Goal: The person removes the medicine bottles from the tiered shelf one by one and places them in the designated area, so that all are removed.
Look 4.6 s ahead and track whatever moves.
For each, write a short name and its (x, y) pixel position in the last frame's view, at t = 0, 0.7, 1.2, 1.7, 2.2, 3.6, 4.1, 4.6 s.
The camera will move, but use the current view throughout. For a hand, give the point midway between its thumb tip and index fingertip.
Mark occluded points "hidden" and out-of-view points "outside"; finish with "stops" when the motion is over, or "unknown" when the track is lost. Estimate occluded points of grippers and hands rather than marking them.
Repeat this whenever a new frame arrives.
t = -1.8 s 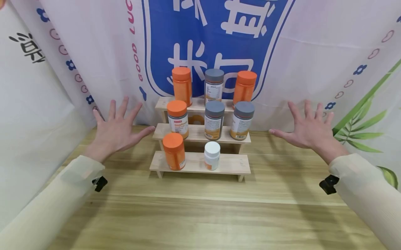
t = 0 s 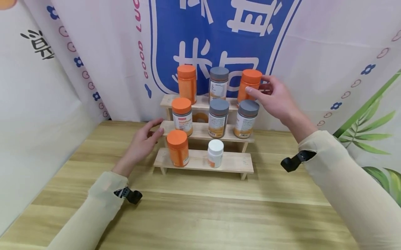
orange medicine bottle: (249, 85) (249, 86) (249, 85) (250, 85) (255, 86) (270, 93) (272, 103) (273, 112)
right hand: (247, 81) (242, 80) (242, 79) (243, 78) (248, 78) (265, 82) (267, 92) (267, 103)

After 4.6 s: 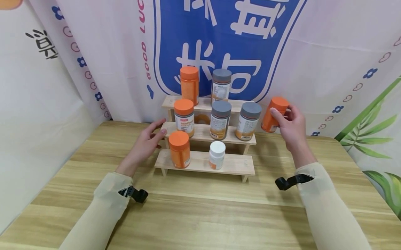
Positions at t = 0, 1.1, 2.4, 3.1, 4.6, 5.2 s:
orange medicine bottle: (274, 115) (274, 130) (273, 135) stops
right hand: (269, 105) (270, 120) (268, 128) (270, 124) (263, 92) (238, 84)

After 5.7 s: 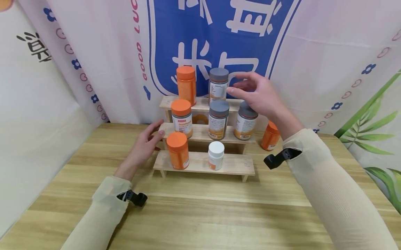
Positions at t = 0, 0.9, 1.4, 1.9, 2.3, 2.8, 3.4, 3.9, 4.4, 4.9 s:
gray-capped medicine bottle with white label: (218, 85) (218, 85) (218, 85) (226, 85) (235, 87) (250, 87) (257, 88) (267, 90) (274, 94) (284, 101)
right hand: (226, 83) (215, 81) (212, 83) (220, 80) (229, 81) (243, 79) (250, 79) (261, 79) (267, 84) (277, 89)

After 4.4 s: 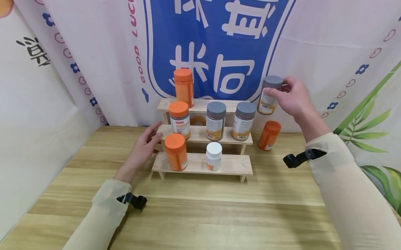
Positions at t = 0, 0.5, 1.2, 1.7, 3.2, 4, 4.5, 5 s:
gray-capped medicine bottle with white label: (270, 95) (279, 101) (292, 111) (290, 124) (284, 136) stops
right hand: (263, 85) (273, 90) (288, 101) (284, 115) (280, 128) (286, 107) (255, 91) (229, 83)

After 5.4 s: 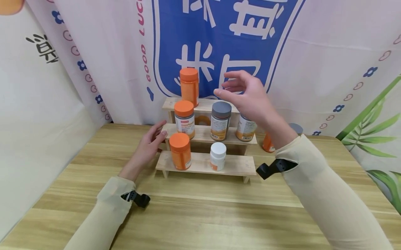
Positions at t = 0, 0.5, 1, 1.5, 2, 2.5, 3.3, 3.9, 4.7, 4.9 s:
orange medicine bottle: (189, 87) (189, 87) (189, 87) (189, 87) (189, 87) (190, 87) (202, 85) (222, 79) (251, 79) (260, 81)
right hand: (215, 83) (199, 81) (193, 77) (188, 77) (183, 77) (182, 79) (193, 75) (214, 70) (244, 68) (252, 69)

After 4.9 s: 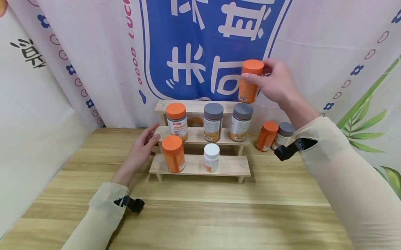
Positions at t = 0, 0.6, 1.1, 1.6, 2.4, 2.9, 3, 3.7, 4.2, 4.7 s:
orange medicine bottle: (250, 81) (275, 88) (289, 97) (300, 106) (305, 118) (301, 131) (300, 133) (297, 138) stops
right hand: (242, 70) (269, 77) (284, 86) (295, 96) (302, 109) (298, 121) (298, 123) (294, 129) (301, 124) (291, 110)

